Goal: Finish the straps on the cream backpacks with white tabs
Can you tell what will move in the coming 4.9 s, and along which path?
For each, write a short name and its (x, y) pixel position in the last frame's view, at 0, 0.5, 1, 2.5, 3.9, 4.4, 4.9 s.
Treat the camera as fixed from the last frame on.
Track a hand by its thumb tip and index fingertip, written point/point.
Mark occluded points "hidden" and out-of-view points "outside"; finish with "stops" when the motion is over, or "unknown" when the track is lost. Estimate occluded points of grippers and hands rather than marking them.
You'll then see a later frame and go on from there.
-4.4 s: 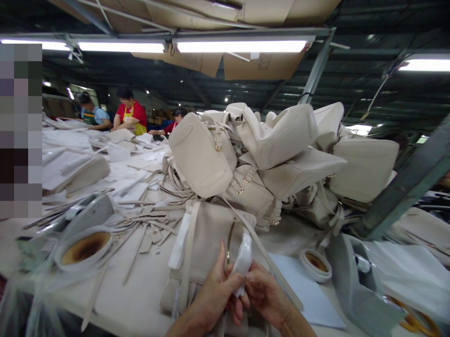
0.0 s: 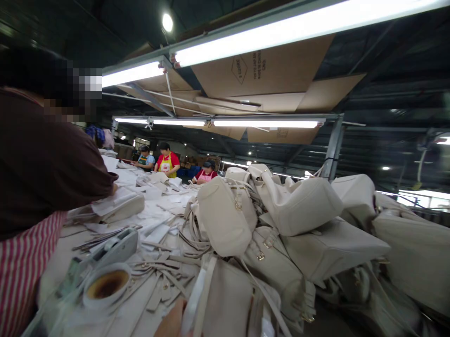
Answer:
cream backpack with white tabs: (229, 304) (216, 323) outside outside hidden hidden outside
left hand: (194, 332)/(193, 315) (188, 319)/(193, 313) (152, 316)/(163, 308) (155, 301)/(153, 298) unknown

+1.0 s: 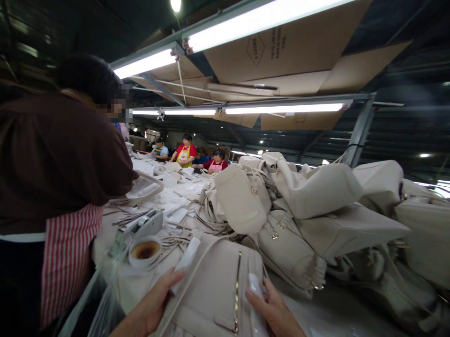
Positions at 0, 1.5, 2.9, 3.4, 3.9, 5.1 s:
left hand: (188, 269)/(194, 267) (188, 261)/(185, 259) unknown
right hand: (252, 285)/(252, 274) (242, 293)/(244, 289) outside outside unknown

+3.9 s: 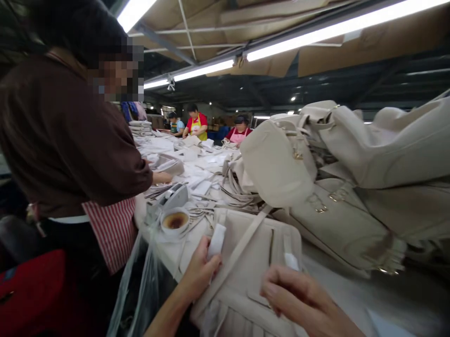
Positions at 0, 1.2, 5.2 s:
left hand: (222, 255)/(220, 250) (216, 236)/(218, 248) unknown

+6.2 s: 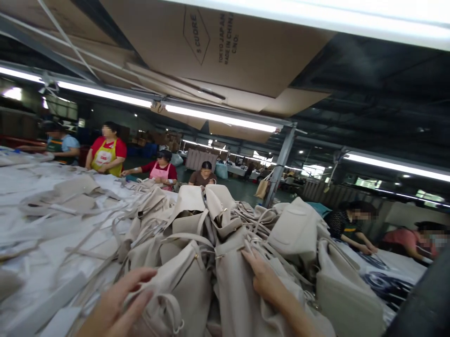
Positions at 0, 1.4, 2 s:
cream backpack with gold zipper: (246, 286) (261, 304) (270, 332)
right hand: (263, 280)/(244, 252) (287, 312)/(280, 290) (292, 312)/(279, 281)

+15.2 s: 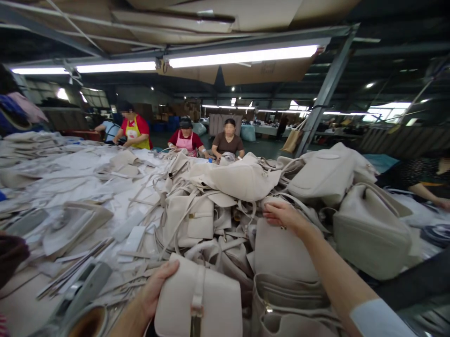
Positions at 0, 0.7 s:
cream backpack with gold clasp: (199, 301) (195, 274)
left hand: (184, 260)/(182, 264) (182, 250)/(181, 255)
right hand: (264, 205)/(264, 209) (230, 219)/(227, 218)

